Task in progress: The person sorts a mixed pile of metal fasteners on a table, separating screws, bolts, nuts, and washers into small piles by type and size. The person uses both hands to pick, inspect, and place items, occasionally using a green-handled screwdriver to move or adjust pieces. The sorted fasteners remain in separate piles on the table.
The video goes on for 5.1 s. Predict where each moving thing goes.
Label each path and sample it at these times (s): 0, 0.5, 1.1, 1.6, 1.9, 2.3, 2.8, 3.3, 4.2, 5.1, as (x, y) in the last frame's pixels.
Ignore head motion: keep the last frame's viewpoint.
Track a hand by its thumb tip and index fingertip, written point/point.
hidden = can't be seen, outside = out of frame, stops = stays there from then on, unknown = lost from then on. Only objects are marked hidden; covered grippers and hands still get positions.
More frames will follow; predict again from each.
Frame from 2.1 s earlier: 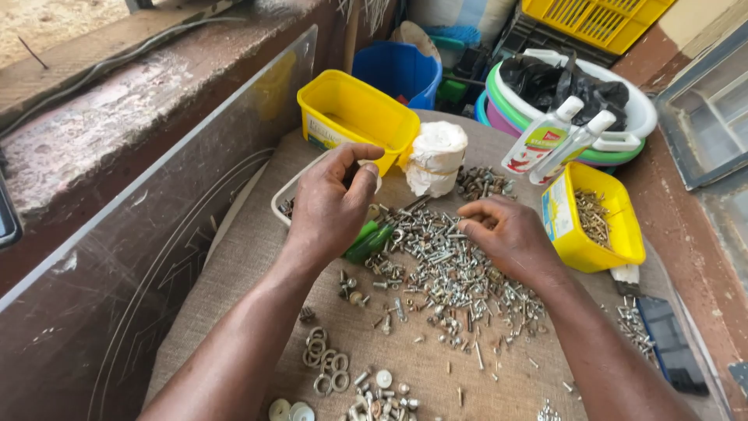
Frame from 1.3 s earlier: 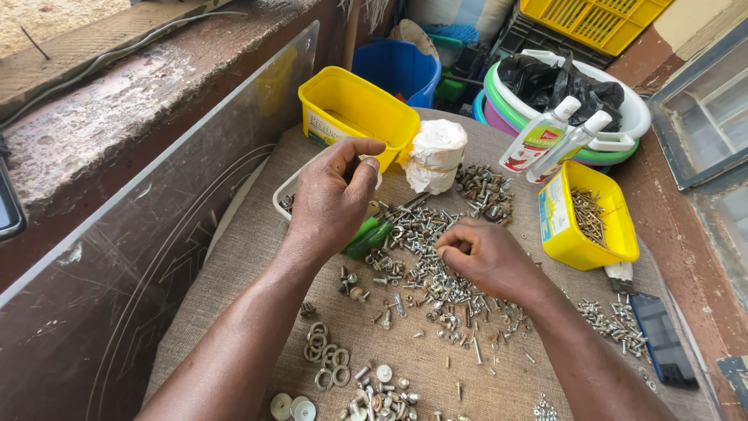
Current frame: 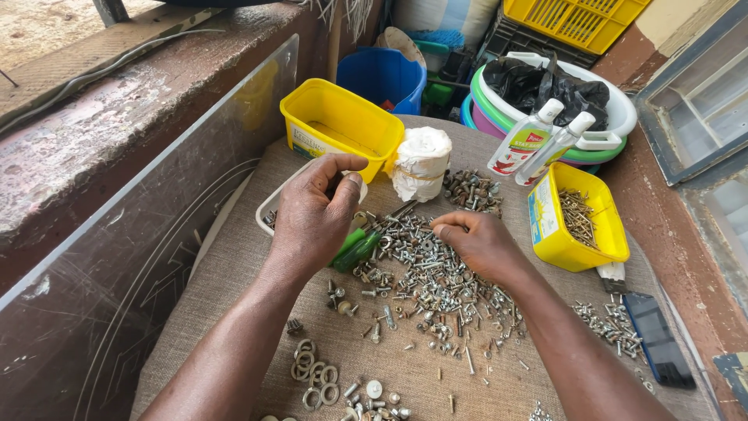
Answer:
left hand: (354, 176)/(368, 162) (350, 176)/(366, 161) (351, 178)/(367, 164) (351, 179)/(366, 165) (352, 177)/(366, 163) (353, 180)/(368, 166) (356, 181)/(370, 167) (376, 214)/(389, 207) (375, 212)/(392, 190) (375, 213)/(392, 188)
right hand: (438, 228)/(435, 224) (464, 248)/(454, 245) (482, 223)/(466, 222) (421, 245)/(424, 242) (474, 225)/(475, 220) (479, 228)/(464, 223) (442, 233)/(431, 229) (428, 243)/(421, 240) (413, 230)/(405, 227) (418, 235)/(415, 233)

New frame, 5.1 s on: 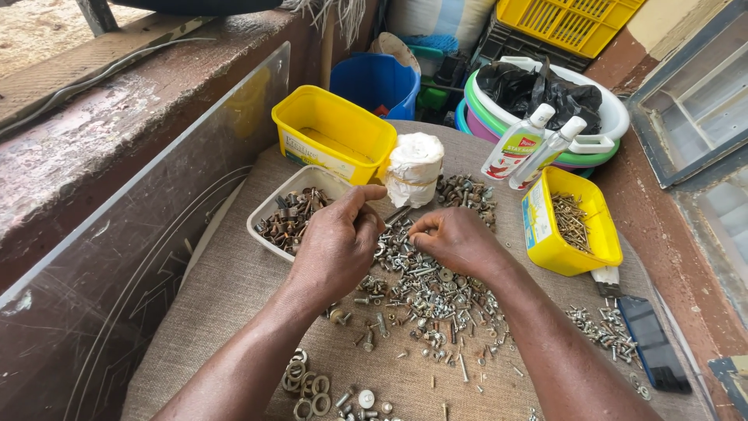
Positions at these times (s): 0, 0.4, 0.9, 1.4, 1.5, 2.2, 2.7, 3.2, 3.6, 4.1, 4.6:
handful of metal bolts: hidden hidden (389, 250) (363, 241) (353, 232) (374, 256) (363, 239) (353, 229) (350, 225) (350, 225) (342, 224)
left hand: (368, 217)/(386, 191) (376, 223)/(392, 204) (366, 201)/(422, 226) (346, 187)/(383, 212) (343, 182)/(376, 208) (376, 201)/(397, 232) (369, 211)/(382, 213) (358, 208)/(370, 196) (354, 205)/(367, 189) (353, 203)/(367, 186) (345, 201)/(359, 183)
right hand: (413, 238)/(409, 236) (409, 244)/(402, 236) (402, 254)/(375, 244) (445, 226)/(428, 221) (437, 234)/(427, 235) (424, 220)/(419, 224) (423, 214)/(415, 213) (415, 244)/(389, 226) (380, 255)/(374, 248) (394, 257)/(381, 236) (393, 228)/(377, 223)

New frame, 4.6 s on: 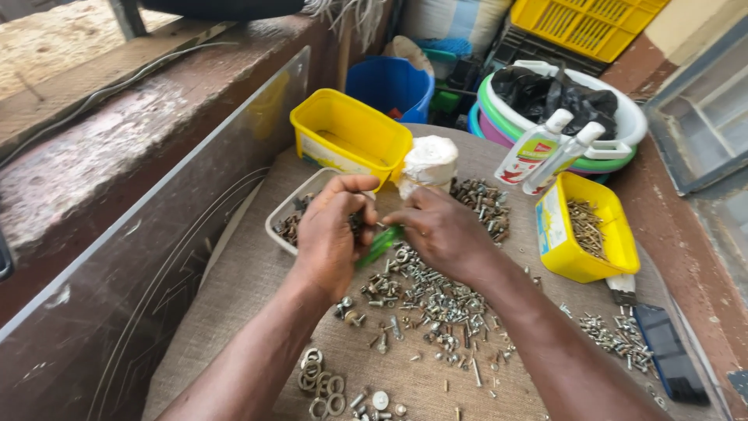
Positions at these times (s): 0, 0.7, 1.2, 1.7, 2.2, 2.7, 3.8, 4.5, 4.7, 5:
handful of metal bolts: (355, 222) hidden hidden hidden hidden hidden (372, 238) (375, 243) stops
left hand: (359, 200)/(373, 182) (362, 204)/(377, 187) (365, 207)/(380, 187) (360, 205)/(375, 187) (365, 207)/(377, 189) (375, 210)/(389, 197) (376, 205)/(395, 207) (384, 214)/(403, 216) stops
right hand: (404, 228)/(389, 223) (416, 243)/(414, 248) (366, 256)/(378, 260) (480, 215)/(484, 214) (401, 237)/(407, 242) (393, 225)/(389, 232) (420, 243)/(419, 241) (414, 249)/(416, 250) (422, 242)/(416, 248) (414, 247)/(411, 251)

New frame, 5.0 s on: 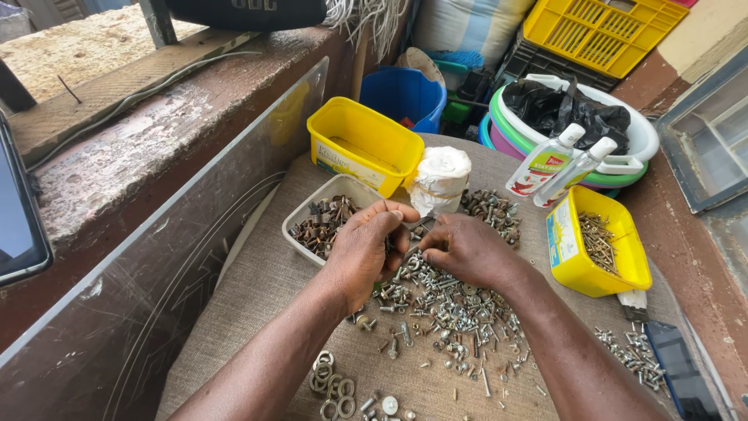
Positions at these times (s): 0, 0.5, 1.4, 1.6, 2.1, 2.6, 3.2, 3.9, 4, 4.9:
handful of metal bolts: (389, 243) hidden hidden hidden (399, 257) (390, 242) (389, 239) (395, 250) (400, 257) (388, 243)
left hand: (399, 218)/(416, 218) (404, 228)/(419, 228) (402, 232)/(416, 228) (402, 234)/(417, 228) (407, 220)/(423, 235) (395, 207)/(411, 222) (395, 206)/(412, 215) (404, 216)/(418, 229) (410, 218)/(422, 236) (396, 223)/(411, 217)
right hand: (424, 247)/(421, 251) (420, 257)/(424, 259) (427, 247)/(421, 250) (418, 251)/(422, 256) (423, 233)/(417, 230) (430, 253)/(425, 252) (426, 263)/(418, 267) (437, 252)/(437, 245) (435, 247)/(435, 239) (434, 279)/(420, 275)

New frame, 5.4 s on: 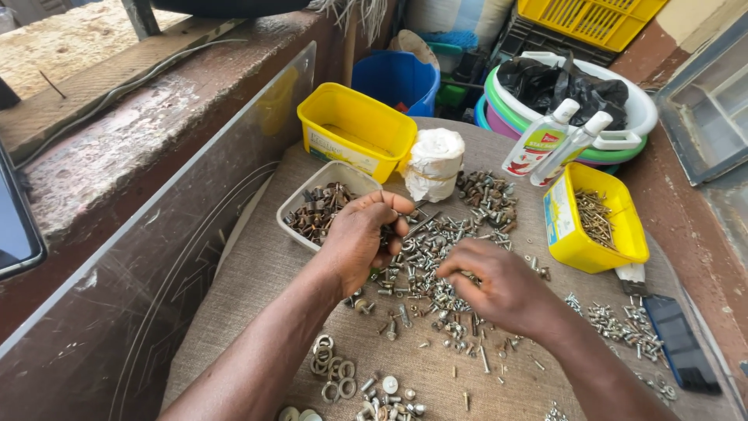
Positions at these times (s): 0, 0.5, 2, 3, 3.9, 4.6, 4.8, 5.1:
handful of metal bolts: (386, 235) (382, 233) (401, 206) (398, 209) (393, 205) (413, 376) (434, 375) (429, 400)
left hand: (394, 214)/(407, 208) (391, 215)/(401, 208) (406, 172)/(409, 195) (405, 180)/(410, 200) (401, 175)/(406, 195) (397, 334)/(431, 342) (422, 338)/(447, 341) (430, 375)/(442, 362)
right hand: (455, 274)/(440, 276) (470, 288)/(460, 288) (517, 293)/(510, 283) (454, 292)/(438, 274) (439, 280)/(429, 271) (454, 330)/(458, 340) (473, 343)/(464, 336) (485, 300)/(477, 296)

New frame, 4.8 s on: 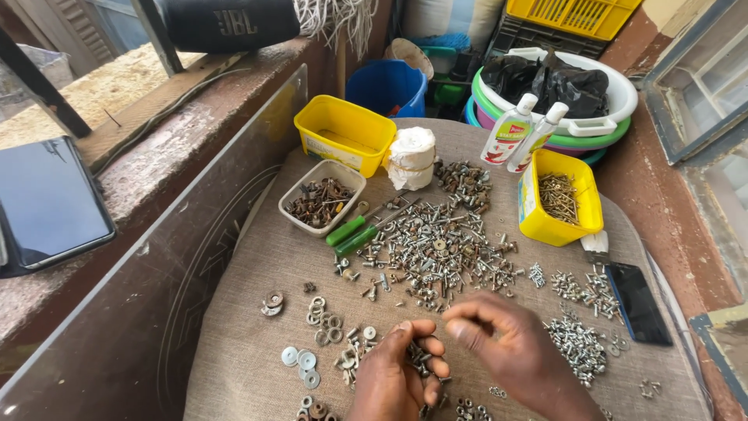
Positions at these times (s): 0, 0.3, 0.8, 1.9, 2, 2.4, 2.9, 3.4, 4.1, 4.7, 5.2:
handful of metal bolts: (418, 359) (415, 382) (394, 280) (377, 230) (380, 256) (383, 309) (375, 292) (370, 287) (368, 293) (365, 292) (362, 274)
left hand: (407, 325)/(432, 327) (416, 359)/(428, 347) (390, 248)/(405, 251) (359, 197)/(388, 202) (361, 224)/(395, 229) (367, 282)/(397, 279) (357, 264)/(386, 261) (355, 257)/(381, 253) (353, 266)/(381, 262) (350, 267)/(378, 260) (348, 247)/(373, 242)
right hand: (450, 327)/(443, 322) (471, 290)/(466, 286) (462, 275)/(460, 274) (490, 269)/(482, 265) (488, 267)/(480, 264) (456, 261)/(449, 259) (479, 255)/(481, 259) (440, 352)/(444, 351) (465, 249)/(452, 232) (471, 258)/(463, 257) (424, 372)/(416, 373)

